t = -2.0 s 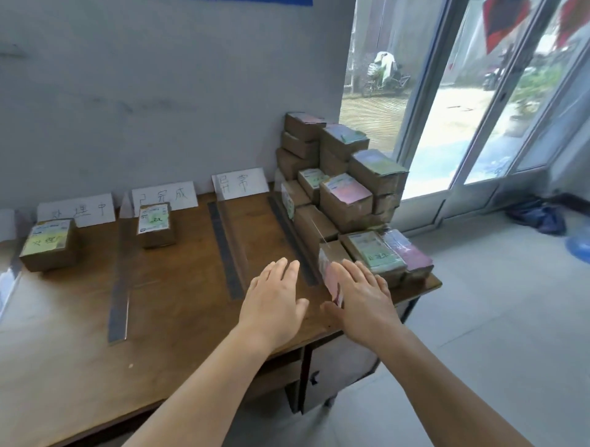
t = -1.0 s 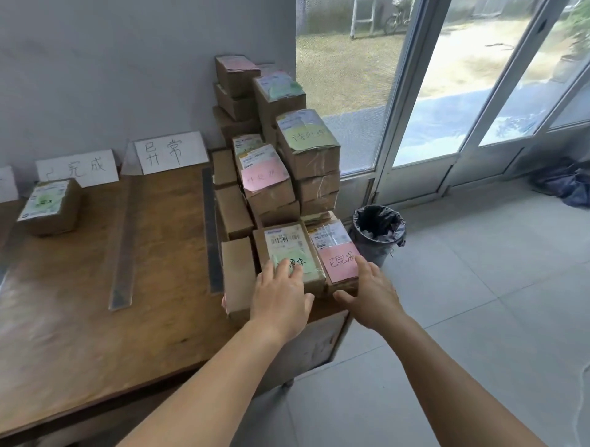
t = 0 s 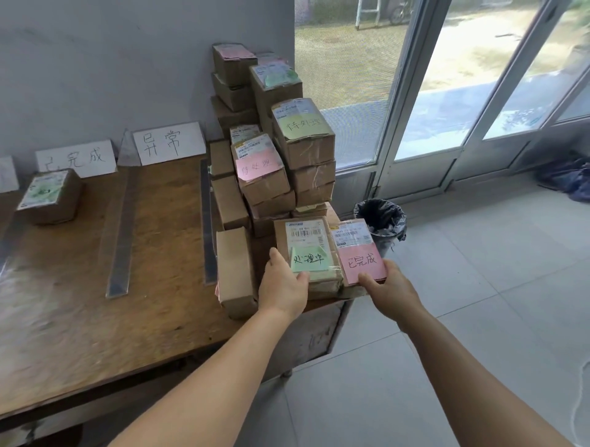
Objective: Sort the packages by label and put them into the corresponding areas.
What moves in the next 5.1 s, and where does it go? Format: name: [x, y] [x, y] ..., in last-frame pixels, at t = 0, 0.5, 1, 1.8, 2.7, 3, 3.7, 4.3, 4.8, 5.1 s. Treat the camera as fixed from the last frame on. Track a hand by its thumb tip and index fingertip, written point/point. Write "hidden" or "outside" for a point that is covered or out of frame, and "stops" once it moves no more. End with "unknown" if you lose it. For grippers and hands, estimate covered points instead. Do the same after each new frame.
wide cardboard box with green 处理中 note: [308, 253] [312, 233] [213, 209] outside outside outside outside outside outside outside
small cardboard box with pink 已完成 note: [358, 253] [375, 232] [294, 203] outside [75, 191] [87, 193] [85, 188] [89, 191] stops
left hand: [303, 268]/[270, 242] [304, 261]/[274, 224] [180, 250]/[147, 210] outside outside outside outside outside outside outside
right hand: [362, 273]/[372, 265] [376, 262]/[393, 240] [305, 242]/[314, 216] outside [68, 196]/[83, 184] [79, 192]/[97, 179] [64, 201]/[71, 170] outside outside outside

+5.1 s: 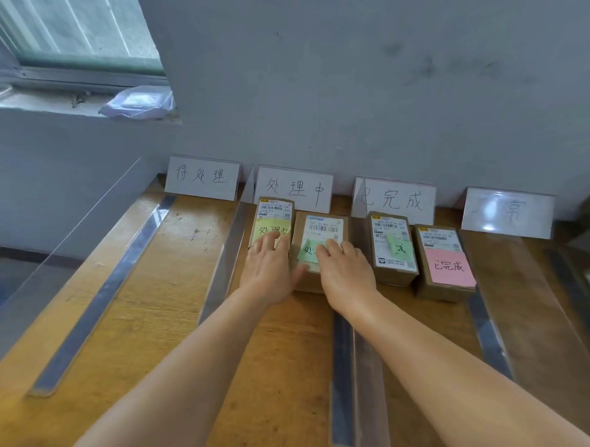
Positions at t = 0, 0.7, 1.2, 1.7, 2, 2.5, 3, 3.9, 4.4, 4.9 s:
wide cardboard box with green 处理中 note: [320, 243] [317, 227] [320, 231] stops
left hand: [306, 258]/[288, 227] [299, 267]/[287, 229] [363, 317]/[348, 254] outside outside outside outside outside outside outside
right hand: [325, 278]/[318, 243] [322, 261]/[318, 216] [371, 320]/[382, 256] outside outside outside outside outside outside outside

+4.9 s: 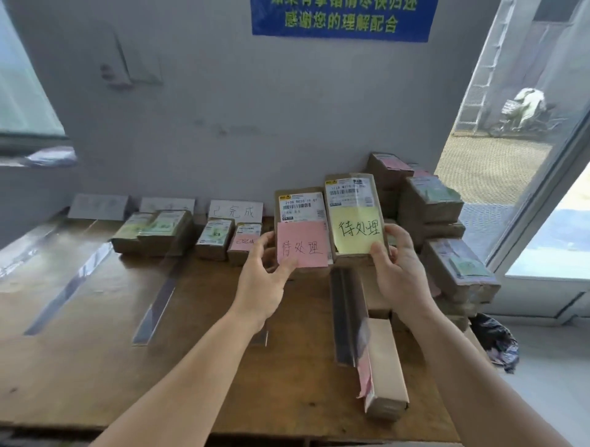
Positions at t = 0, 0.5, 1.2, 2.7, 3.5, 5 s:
cardboard box with pink 待处理 note: [302, 230] [134, 237] outside [40, 226] [20, 213] hidden
cardboard box with yellow 待处理 note: [355, 218] [202, 225] [39, 210] [71, 225] [50, 212] hidden
cardboard box with pink 待处理 note over shipping label: [383, 367] [383, 367] hidden hidden hidden [370, 351]
left hand: [300, 256]/[279, 229] [114, 260]/[103, 233] outside [41, 241]/[49, 234] [46, 225]/[55, 207] [282, 369]/[300, 316]
right hand: [373, 240]/[381, 223] [211, 246]/[225, 231] [45, 215]/[67, 205] [71, 240]/[78, 225] [51, 229]/[70, 205] [290, 384]/[326, 344]

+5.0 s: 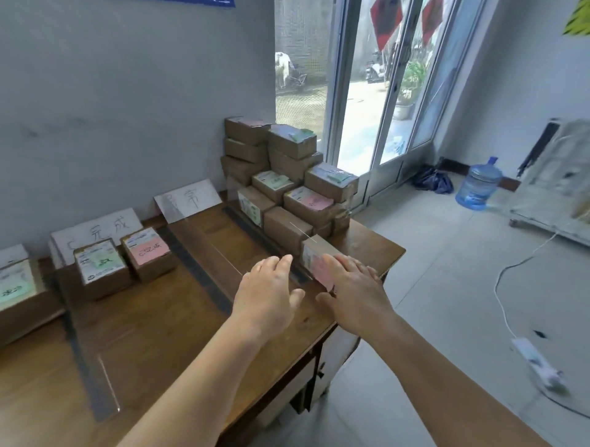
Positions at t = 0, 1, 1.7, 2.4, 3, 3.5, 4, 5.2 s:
cardboard box with pink 待处理 note over shipping label: [321, 258] [351, 239] [346, 197] [311, 180] [306, 182] [311, 189] [259, 235] outside
cardboard box with small green 处理中 note: [332, 182] [332, 182] [332, 182] [332, 182] [330, 173] [340, 176] [301, 199] outside
left hand: [306, 282]/[291, 245] [354, 260]/[333, 249] [356, 200]/[328, 198] [311, 182]/[292, 180] [308, 184]/[288, 184] [320, 200]/[298, 194] [274, 255]/[243, 248] outside
right hand: [315, 289]/[320, 249] [363, 247]/[369, 235] [374, 196]/[367, 192] [334, 193]/[347, 163] [335, 192]/[346, 163] [350, 204]/[363, 175] [319, 238]/[323, 195] outside

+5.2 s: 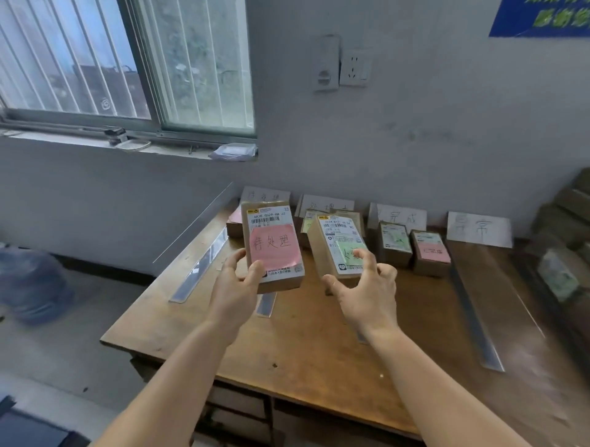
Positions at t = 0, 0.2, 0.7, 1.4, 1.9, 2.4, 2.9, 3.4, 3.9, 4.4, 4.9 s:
cardboard box with pink 待处理 note over shipping label: [273, 244] [256, 231] [239, 256] [229, 255] [230, 244] [225, 244] stops
cardboard box with small green 处理中 note: [338, 247] [328, 241] [311, 258] [303, 257] stops
left hand: [259, 258]/[250, 245] [236, 235]/[234, 227] [223, 253]/[220, 251] [232, 274]/[238, 253] [225, 259]/[239, 245] [251, 241]/[258, 215] [337, 273]/[347, 236] [547, 392]/[553, 334] outside outside outside
right hand: [324, 274]/[354, 248] [312, 259]/[339, 238] [290, 266]/[314, 251] [294, 267]/[297, 252] [294, 267]/[299, 249] [301, 264]/[317, 236] [362, 292]/[388, 256] [575, 413]/outside outside outside outside

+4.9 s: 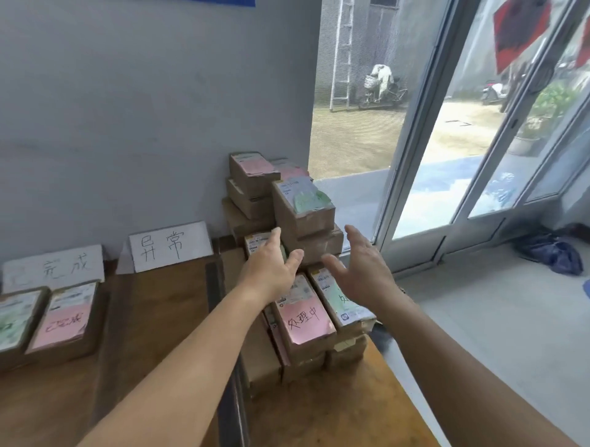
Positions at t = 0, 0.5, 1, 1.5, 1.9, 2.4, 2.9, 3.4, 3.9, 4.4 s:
cardboard box with creased green 处理中 note: [303, 205] [303, 202] [291, 209] [268, 222] [262, 227] [237, 228] [105, 268] outside outside outside
wide cardboard box with green 待处理 note: [315, 244] [315, 244] [315, 244] [306, 219] [304, 220] [283, 210] [179, 233] outside outside outside
left hand: [300, 247]/[279, 223] [296, 205]/[284, 213] [280, 208]/[271, 215] [261, 227]/[244, 220] [255, 234]/[238, 226] [232, 242]/[214, 232] [82, 311]/[52, 289] outside outside outside
right hand: [323, 253]/[346, 223] [311, 218]/[320, 208] [307, 241]/[316, 205] [295, 249]/[331, 206] [296, 248]/[327, 209] [278, 250]/[313, 204] [158, 304]/[217, 224] outside outside outside

